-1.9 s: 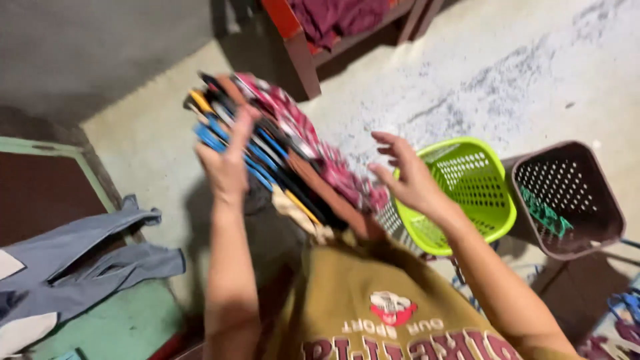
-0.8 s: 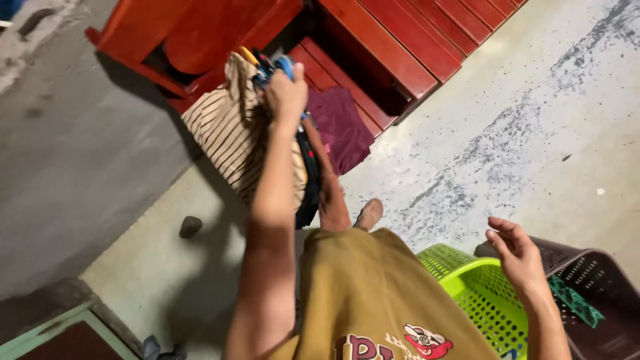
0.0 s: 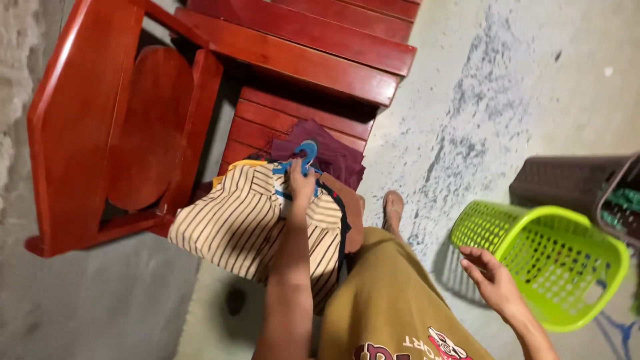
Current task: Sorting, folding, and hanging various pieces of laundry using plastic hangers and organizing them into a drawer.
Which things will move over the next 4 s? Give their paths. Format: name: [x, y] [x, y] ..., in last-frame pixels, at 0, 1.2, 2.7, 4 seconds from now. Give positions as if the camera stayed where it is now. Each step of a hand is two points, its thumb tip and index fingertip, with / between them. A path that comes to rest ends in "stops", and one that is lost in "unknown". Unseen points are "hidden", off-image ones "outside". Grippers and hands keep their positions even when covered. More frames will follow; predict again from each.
bunch of clothes on hangers: [275, 222] [342, 235] stops
left hand: [312, 169]/[299, 159] outside outside outside
right hand: [466, 265]/[462, 253] outside outside outside

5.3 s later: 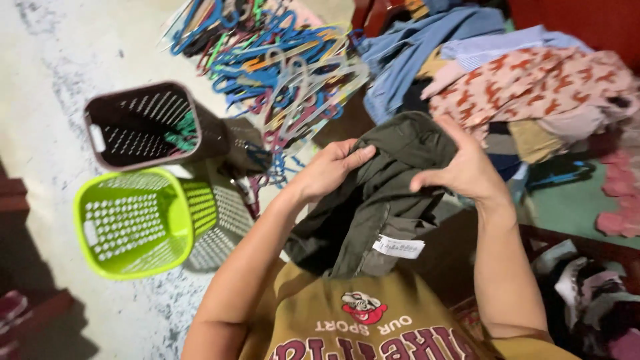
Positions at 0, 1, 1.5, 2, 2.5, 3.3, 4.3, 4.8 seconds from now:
dark olive trousers: [380, 195] [268, 238] [282, 247] [302, 265] [306, 217] [285, 217] [292, 243] [297, 237]
left hand: [372, 151]/[382, 157] [202, 169]/[236, 173] [234, 182]/[222, 169] [332, 220]/[335, 200] [302, 169]/[315, 163] [331, 230]/[294, 176] [253, 173]/[269, 170] [299, 185]/[301, 178]
right hand: [412, 180]/[424, 123] [364, 192]/[364, 184] [359, 180]/[341, 179] [353, 234]/[343, 198] [320, 222]/[350, 191] [356, 183]/[344, 181] [373, 184]/[363, 171] [344, 170]/[362, 158]

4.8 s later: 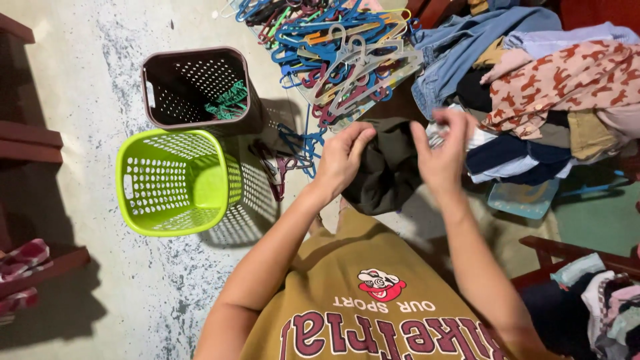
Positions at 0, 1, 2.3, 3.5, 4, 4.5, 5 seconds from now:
dark olive trousers: [382, 168] [382, 173] [375, 177] [367, 161] [362, 149] [378, 158] [370, 167]
left hand: [372, 134]/[371, 130] [363, 158]/[372, 150] [368, 172]/[389, 145] [349, 149]/[368, 132] [330, 143]/[334, 154] [376, 156]/[368, 127] [360, 120]/[358, 111]
right hand: [415, 125]/[437, 113] [413, 136]/[396, 140] [361, 201]/[354, 185] [398, 157]/[402, 146] [401, 131]/[397, 123] [396, 128]/[386, 127] [403, 159]/[409, 130]

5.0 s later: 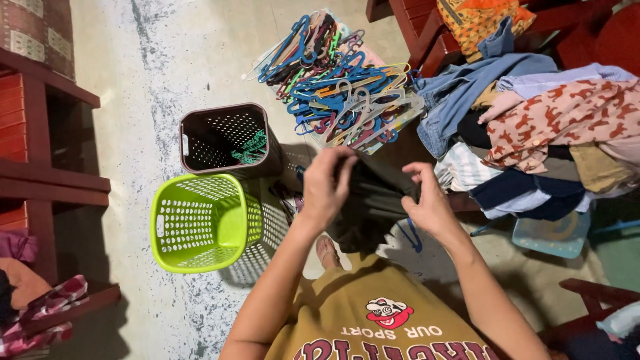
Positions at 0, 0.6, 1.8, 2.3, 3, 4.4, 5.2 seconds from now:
dark olive trousers: [370, 205] [370, 216] [370, 211] [377, 216] [384, 213] [377, 197] [368, 193]
left hand: [356, 163]/[354, 155] [361, 190]/[365, 165] [361, 170]/[373, 173] [367, 176]/[379, 182] [389, 214]/[377, 189] [361, 180]/[361, 172] [362, 173]/[346, 178]
right hand: [404, 197]/[407, 170] [392, 181]/[384, 181] [395, 212]/[395, 207] [398, 198]/[399, 177] [401, 165]/[401, 183] [406, 165]/[385, 170] [381, 221]/[381, 181]

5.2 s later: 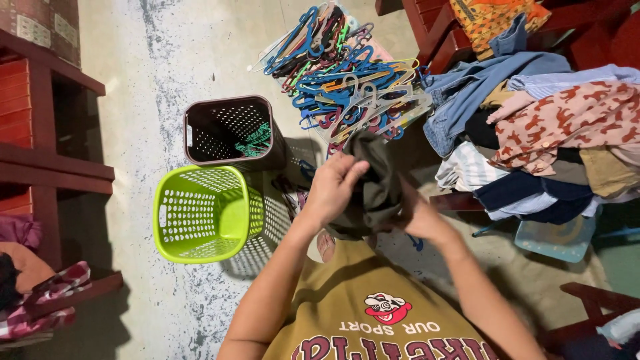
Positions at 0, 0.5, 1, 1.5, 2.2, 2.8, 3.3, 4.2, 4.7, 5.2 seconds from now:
left hand: [366, 167]/[350, 172] [346, 155]/[360, 157] [318, 147]/[332, 157] [331, 151]/[348, 154] [352, 151]/[351, 146] [355, 169]/[377, 157] [357, 189]/[359, 147] [361, 176]/[355, 146] [364, 170]/[359, 164] [361, 150]/[363, 149]
right hand: [383, 216]/[385, 176] [386, 195]/[392, 160] [399, 183]/[387, 164] [401, 178]/[397, 169] [404, 182]/[405, 176] [399, 179]/[391, 164] [397, 179]/[388, 178] [393, 168]/[392, 156] [401, 148]/[401, 150] [397, 167]/[403, 153]

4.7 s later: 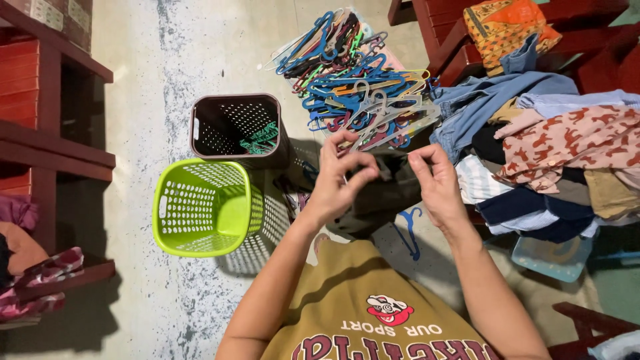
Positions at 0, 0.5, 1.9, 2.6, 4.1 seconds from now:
dark olive trousers: [382, 192] [382, 198] [387, 190] [363, 166] [355, 169]
left hand: [374, 176]/[370, 169] [373, 156]/[375, 155] [365, 148]/[361, 142] [356, 98]/[352, 91] [337, 121]/[329, 122]
right hand: [411, 157]/[411, 159] [407, 175]/[414, 161] [428, 187]/[425, 178] [368, 203]/[370, 182] [390, 210]/[394, 193]

